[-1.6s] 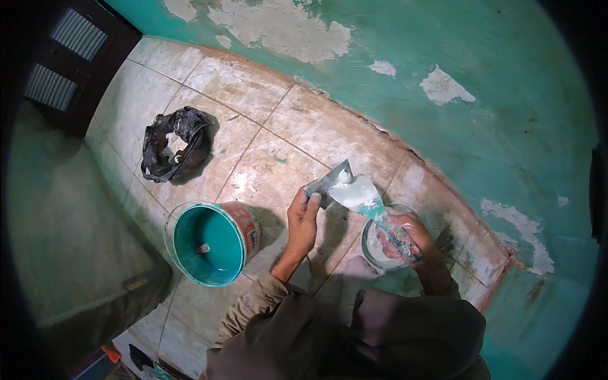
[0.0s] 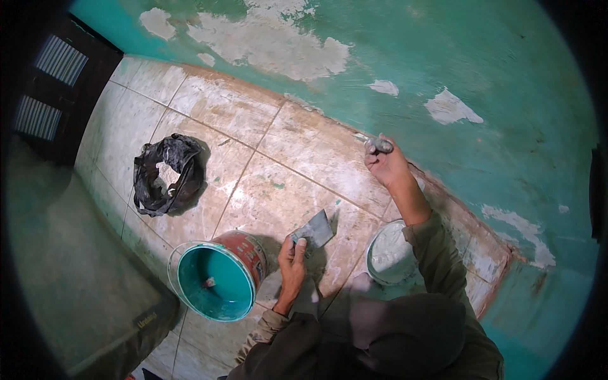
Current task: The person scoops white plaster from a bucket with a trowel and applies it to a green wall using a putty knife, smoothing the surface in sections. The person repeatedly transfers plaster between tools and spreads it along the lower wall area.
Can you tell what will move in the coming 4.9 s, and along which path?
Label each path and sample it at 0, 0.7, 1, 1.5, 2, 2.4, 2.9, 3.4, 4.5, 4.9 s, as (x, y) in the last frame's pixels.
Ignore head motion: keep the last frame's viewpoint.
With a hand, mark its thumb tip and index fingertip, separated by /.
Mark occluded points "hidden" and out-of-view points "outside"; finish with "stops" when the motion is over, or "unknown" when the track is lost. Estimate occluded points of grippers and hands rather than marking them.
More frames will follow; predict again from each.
putty knife with teal-stained handle: (372, 142) (397, 175) (362, 226) (407, 208) (383, 229) (360, 177) (346, 150) (353, 129) (362, 145) (389, 157)
rectangular metal scraper blade: (313, 231) (313, 233) (323, 224) (318, 216) (322, 224) (312, 231) (303, 235) (302, 235) (304, 241) (309, 240)
left hand: (302, 240)/(305, 234) (297, 237)/(301, 229) (311, 214)/(315, 206) (297, 219)/(299, 206) (310, 233)/(313, 225) (301, 238)/(305, 236) (291, 241)/(294, 237) (291, 242)/(294, 237) (289, 245)/(293, 240) (296, 244)/(298, 239)
right hand: (383, 134)/(379, 138) (406, 182)/(395, 179) (390, 233)/(373, 219) (415, 230)/(405, 219) (404, 239)/(391, 238) (368, 181)/(358, 184) (347, 149)/(341, 148) (361, 119)/(355, 121) (369, 160)/(367, 144) (399, 174)/(398, 158)

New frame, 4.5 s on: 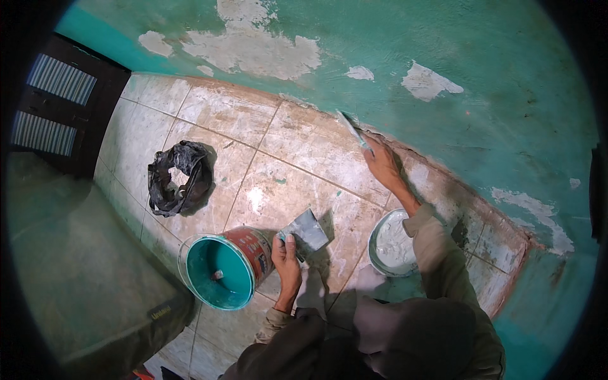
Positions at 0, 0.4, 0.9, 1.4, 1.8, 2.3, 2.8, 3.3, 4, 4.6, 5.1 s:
putty knife with teal-stained handle: (358, 136) (388, 145) (433, 184) (426, 243) (423, 248) (426, 237) (415, 254) (410, 252) (401, 248) (421, 264) (445, 251)
rectangular metal scraper blade: (305, 233) (310, 232) (321, 231) (354, 254) (358, 256) (358, 258) (359, 258) (359, 259) (359, 263) (379, 240) (371, 232)
left hand: (290, 237)/(294, 232) (297, 236)/(300, 231) (304, 228)/(309, 222) (343, 237)/(351, 230) (348, 243)/(356, 235) (347, 243)/(355, 236) (346, 245)/(354, 237) (347, 245)/(355, 238) (346, 246)/(355, 239) (366, 226)/(374, 221) (350, 218)/(359, 206)
right hand: (366, 151)/(364, 134) (400, 161)/(397, 146) (445, 204)/(446, 190) (435, 255)/(438, 241) (429, 261)/(432, 246) (438, 254)/(437, 240) (426, 268)/(425, 253) (421, 273)/(423, 257) (407, 259)/(408, 252) (431, 271)/(433, 261) (444, 262)/(448, 248)

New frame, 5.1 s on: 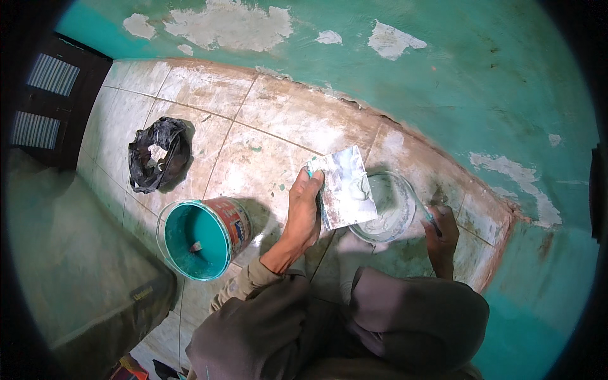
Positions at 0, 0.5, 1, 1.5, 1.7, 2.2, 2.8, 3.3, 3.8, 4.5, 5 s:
putty knife with teal-stained handle: (424, 211) (404, 194) (365, 193) (368, 171) (359, 153) (352, 126) (367, 104) (364, 98) (384, 120) (370, 161) (354, 184)
rectangular metal scraper blade: (343, 187) (329, 175) (323, 160) (307, 179) (298, 187) (293, 191) (297, 191) (302, 193) (302, 194) (302, 176) (302, 181)
left hand: (320, 173)/(329, 163) (310, 175)/(315, 169) (317, 175)/(317, 162) (300, 191)/(303, 177) (290, 201)/(291, 192) (284, 205)/(285, 198) (288, 205)/(289, 198) (293, 209)/(294, 198) (292, 206)/(293, 198) (281, 166)/(287, 154) (287, 168)/(294, 158)
right hand: (423, 222)/(426, 208) (406, 216)/(403, 205) (384, 207)/(372, 205) (382, 187)/(371, 178) (367, 164)/(361, 162) (353, 127)/(348, 130) (370, 96)/(366, 98) (379, 90)/(373, 90) (396, 127)/(384, 122) (389, 180)/(379, 162) (373, 184)/(369, 189)

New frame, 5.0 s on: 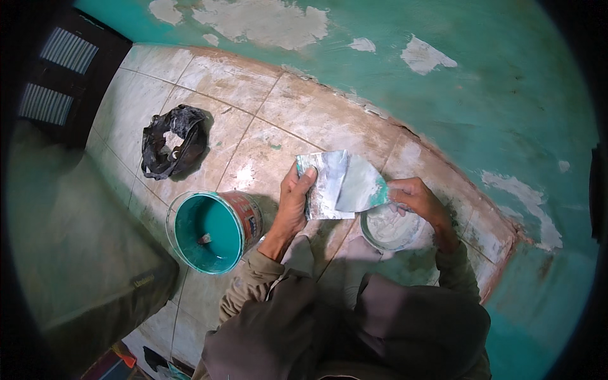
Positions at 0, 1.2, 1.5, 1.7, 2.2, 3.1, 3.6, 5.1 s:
putty knife with teal-stained handle: (372, 192) (359, 203) (359, 131) (307, 100) (316, 74) (285, 73) (299, 65) (269, 48)
rectangular metal scraper blade: (324, 184) (315, 183) (297, 195) (278, 196) (276, 202) (284, 204) (279, 208) (286, 208)
left hand: (312, 170)/(319, 161) (306, 197)/(315, 179) (297, 203)/(302, 190) (276, 206)/(278, 192) (273, 214)/(275, 203) (280, 216)/(283, 203) (277, 218)/(280, 206) (283, 219)/(286, 209)
right hand: (392, 194)/(386, 198) (377, 204)/(367, 208) (359, 144)/(355, 147) (305, 110)/(309, 114) (318, 80)/(319, 86) (286, 78)/(290, 86) (303, 65)/(300, 75) (275, 49)/(272, 58)

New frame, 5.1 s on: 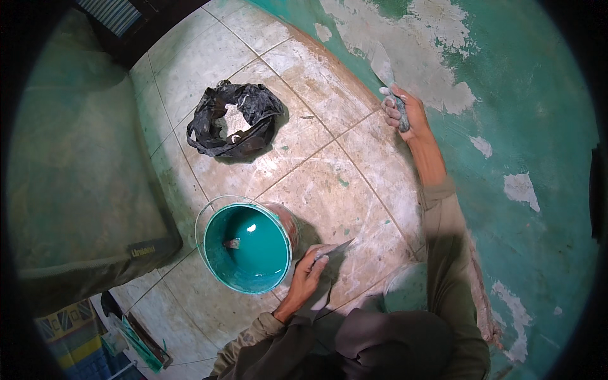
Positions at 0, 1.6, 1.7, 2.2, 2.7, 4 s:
putty knife with teal-stained handle: (389, 82) (383, 114) (365, 98) (366, 85) (428, 164) (385, 86)
left hand: (326, 259)/(332, 250) (330, 260)/(336, 250) (329, 259)/(336, 251) (332, 261)/(337, 253) (330, 252)/(336, 247) (320, 248)/(329, 240)
right hand: (395, 87)/(386, 93) (384, 120)/(381, 127) (366, 101)/(363, 107) (364, 76)/(362, 78) (417, 193)/(414, 190) (394, 103)/(397, 99)

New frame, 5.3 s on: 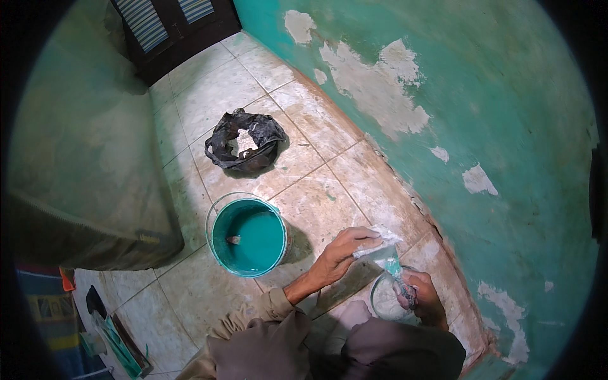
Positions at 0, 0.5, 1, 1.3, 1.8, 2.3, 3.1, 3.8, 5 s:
putty knife with teal-stained handle: (393, 267) (391, 162) (392, 92) (404, 122) (398, 96) (429, 125) (368, 103) (347, 133) (413, 85)
rectangular metal scraper blade: (376, 241) (348, 248) (335, 250) (336, 253) (334, 251) (341, 249) (346, 244) (340, 246) (342, 253)
left hand: (360, 249)/(374, 237) (331, 260)/(343, 244) (324, 260)/(335, 246) (330, 260)/(339, 248) (330, 258)/(337, 249) (331, 254)/(336, 249) (337, 236)/(339, 238) (332, 238)/(335, 238) (335, 245)/(338, 245)
right hand: (406, 276)/(400, 286) (392, 173)/(383, 173) (402, 95)/(389, 97) (409, 116)/(394, 118) (409, 97)/(404, 103) (441, 133)/(426, 132) (388, 115)/(386, 101) (362, 142)/(360, 127) (428, 84)/(417, 93)

